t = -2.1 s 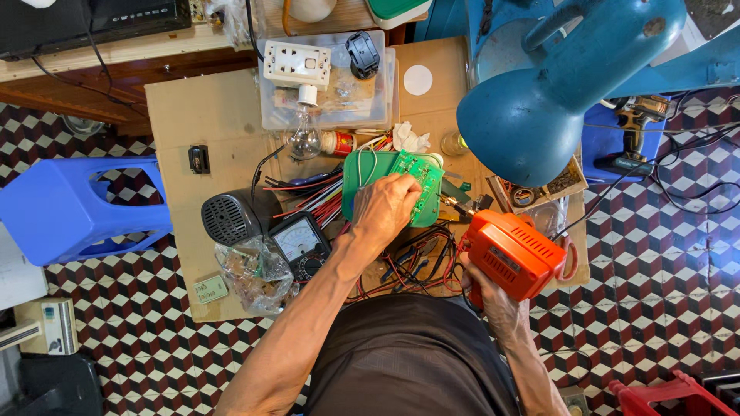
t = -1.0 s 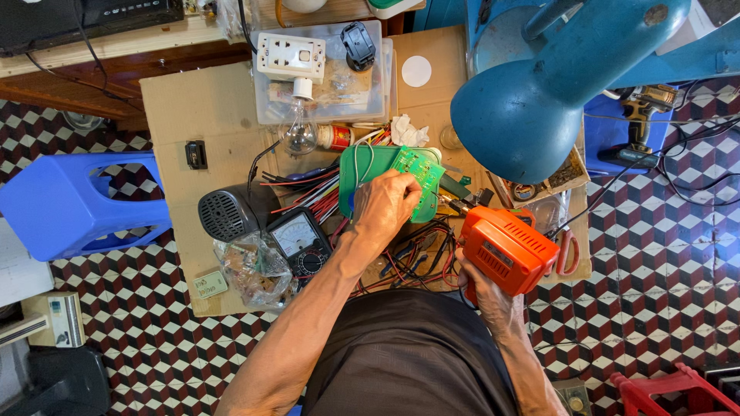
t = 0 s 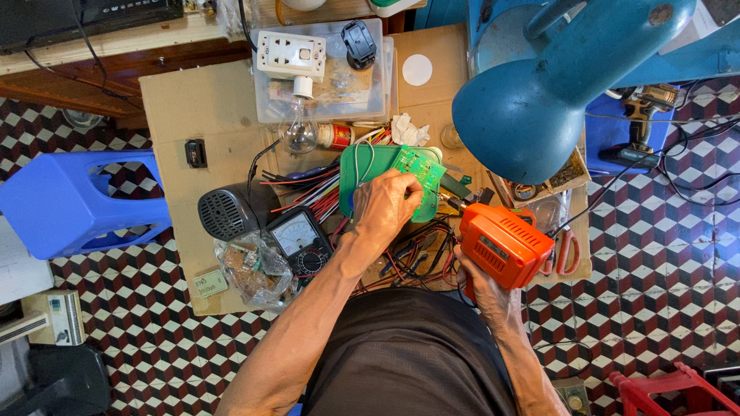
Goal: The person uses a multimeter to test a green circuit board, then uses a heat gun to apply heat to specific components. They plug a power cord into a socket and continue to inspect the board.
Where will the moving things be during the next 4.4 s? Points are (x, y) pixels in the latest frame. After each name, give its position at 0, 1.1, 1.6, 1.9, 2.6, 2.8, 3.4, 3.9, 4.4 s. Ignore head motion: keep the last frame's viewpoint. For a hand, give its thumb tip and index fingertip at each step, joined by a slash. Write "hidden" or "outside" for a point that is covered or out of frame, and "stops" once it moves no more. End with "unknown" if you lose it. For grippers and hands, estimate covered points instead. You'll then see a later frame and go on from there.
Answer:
orange soldering gun: (504, 245) (501, 242) (501, 242) (501, 242) (523, 253) (542, 259) (520, 258) (508, 250) (506, 246)
right hand: (458, 253)/(485, 221) (456, 251)/(483, 217) (456, 250)/(463, 237) (457, 250)/(464, 236) (474, 255)/(477, 245) (492, 258)/(494, 246) (472, 259)/(476, 254) (462, 254)/(464, 252) (461, 252)/(466, 243)

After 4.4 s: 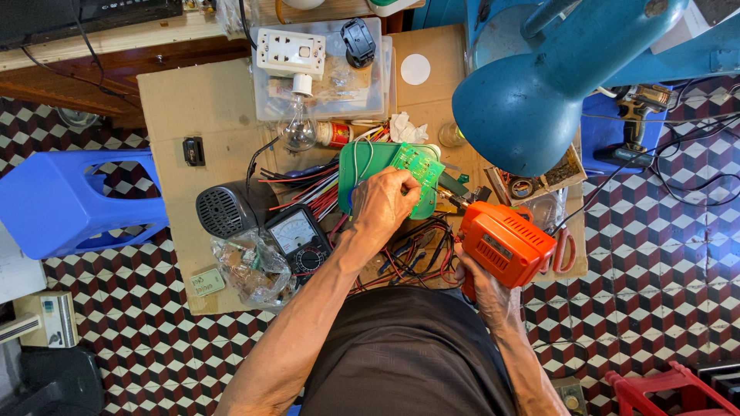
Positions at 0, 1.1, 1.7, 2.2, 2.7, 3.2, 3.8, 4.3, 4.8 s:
orange soldering gun: (504, 244) (562, 205) (555, 185) (568, 208) stops
green and cream circuit board: (419, 171) (412, 184) (415, 184) (376, 174) (387, 166) (383, 182) stops
black multimeter probe with lead: hidden hidden hidden hidden hidden (443, 253) (430, 294) (548, 381) (705, 415)
red multimeter lead: hidden (471, 252) (471, 252) (471, 252) (471, 252) (471, 252) (471, 252) (480, 291) (530, 356)
left hand: (416, 191)/(413, 191) (368, 263)/(364, 263) (427, 222)/(391, 175) (381, 195)/(384, 166) (365, 179)/(351, 148) (355, 296)/(345, 279) (359, 286)/(380, 295) (395, 275)/(408, 277) (423, 301)/(432, 292)
right hand: (460, 251)/(464, 241) (573, 223)/(597, 208) (556, 208)/(591, 183) (527, 251)/(552, 232) (479, 256)/(481, 246) (424, 290)/(423, 280) (417, 331)/(420, 321) outside outside

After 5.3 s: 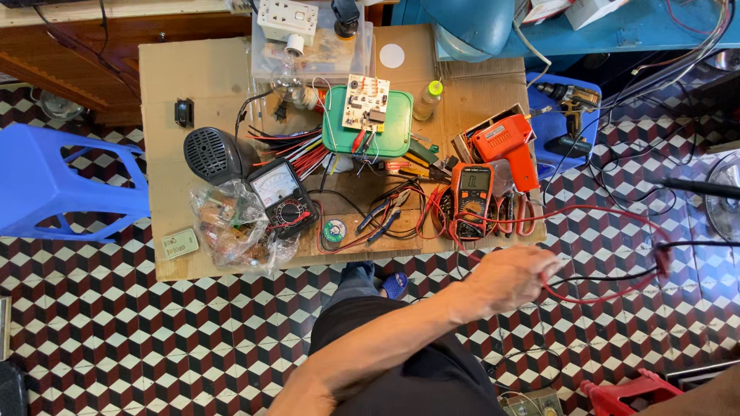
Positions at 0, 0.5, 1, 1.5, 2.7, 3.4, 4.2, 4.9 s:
black multimeter probe with lead: (701, 187) (546, 172) (465, 165) hidden hidden hidden hidden hidden
red multimeter lead: (590, 248) (510, 232) (444, 219) (437, 206) stops
black power cord with plug: (260, 96) (260, 96) (260, 96) (260, 96) (257, 63) (320, 30) stops
white socket box with light bulb: (288, 17) (288, 17) (288, 17) (288, 17) (288, 17) (285, 25) (309, 43) (300, 39)
left hand: (547, 275)/(551, 266) (406, 246)/(406, 223) (364, 245)/(358, 234) (305, 260)/(302, 267) (238, 144)/(248, 142) (281, 50)/(278, 55) (303, 52)/(302, 66) (322, 39)/(288, 60)

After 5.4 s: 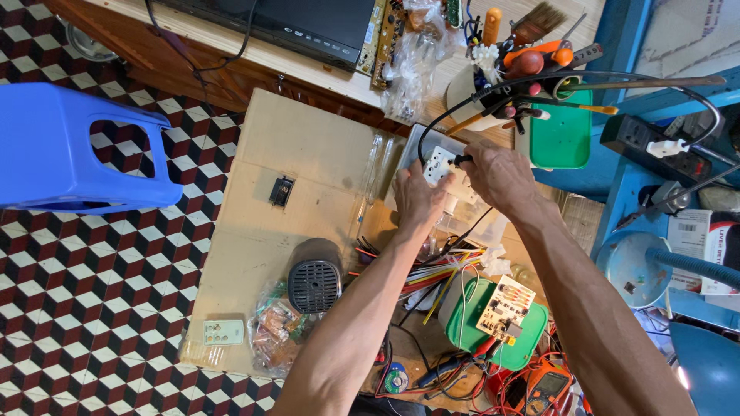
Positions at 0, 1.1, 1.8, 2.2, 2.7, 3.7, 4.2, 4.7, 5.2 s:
black power cord with plug: (461, 161) hidden (450, 157) (452, 161) (453, 173) (445, 177) (443, 176) (442, 181) (449, 179)
left hand: (457, 177)/(420, 164) (452, 178)/(432, 171) (453, 180)/(416, 161) (451, 183)/(429, 168) (443, 184)/(429, 170) (446, 189)/(431, 176) (444, 193)/(427, 181) (441, 194)/(429, 183) (434, 191)/(422, 181)
right hand: (464, 167)/(468, 158) (461, 184)/(459, 175) (462, 165)/(461, 155) (458, 173)/(464, 167) (454, 179)/(459, 172) (455, 192)/(450, 183) (449, 184)/(450, 177) (446, 188)/(450, 180) (503, 180)/(503, 163)

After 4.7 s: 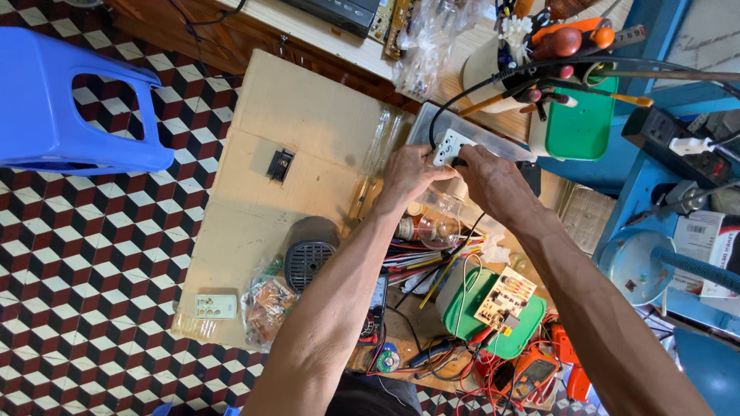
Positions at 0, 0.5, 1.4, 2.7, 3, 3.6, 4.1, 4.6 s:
white socket box with light bulb: (459, 150) (463, 153) (473, 152) (483, 169) stops
left hand: (453, 174)/(440, 161) (446, 171)/(434, 159) (446, 166)/(438, 151) (426, 156)/(404, 133) (437, 308)/(424, 306) (429, 297)/(486, 239) (430, 283)/(477, 228) (435, 289)/(476, 234)
right hand: (461, 169)/(465, 160) (523, 164)/(524, 146) (478, 193)/(494, 149) (476, 395)/(492, 371) (512, 389)/(515, 370) (506, 378)/(509, 359) (506, 375)/(509, 357) (527, 350)/(532, 334)

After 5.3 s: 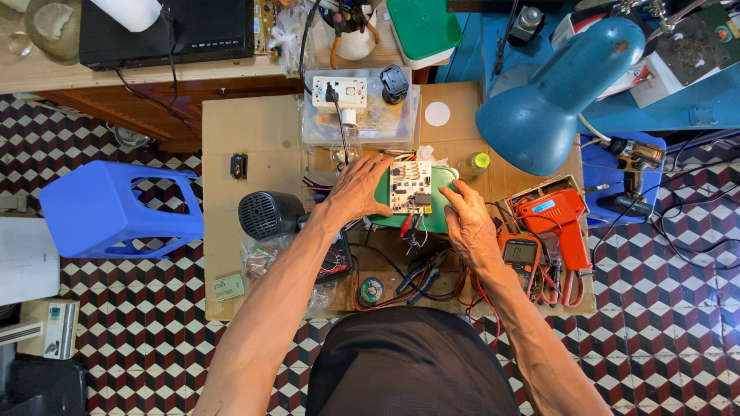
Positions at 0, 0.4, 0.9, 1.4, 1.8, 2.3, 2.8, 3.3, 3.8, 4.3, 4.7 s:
right hand: (449, 210)/(443, 189) (442, 207)/(434, 181) (442, 210)/(422, 182) (441, 208)/(413, 186) (437, 205)/(411, 186) (433, 204)/(411, 186) (444, 205)/(427, 180) (442, 208)/(422, 184) (443, 208)/(421, 185) (440, 205)/(420, 187) (435, 202)/(413, 187)

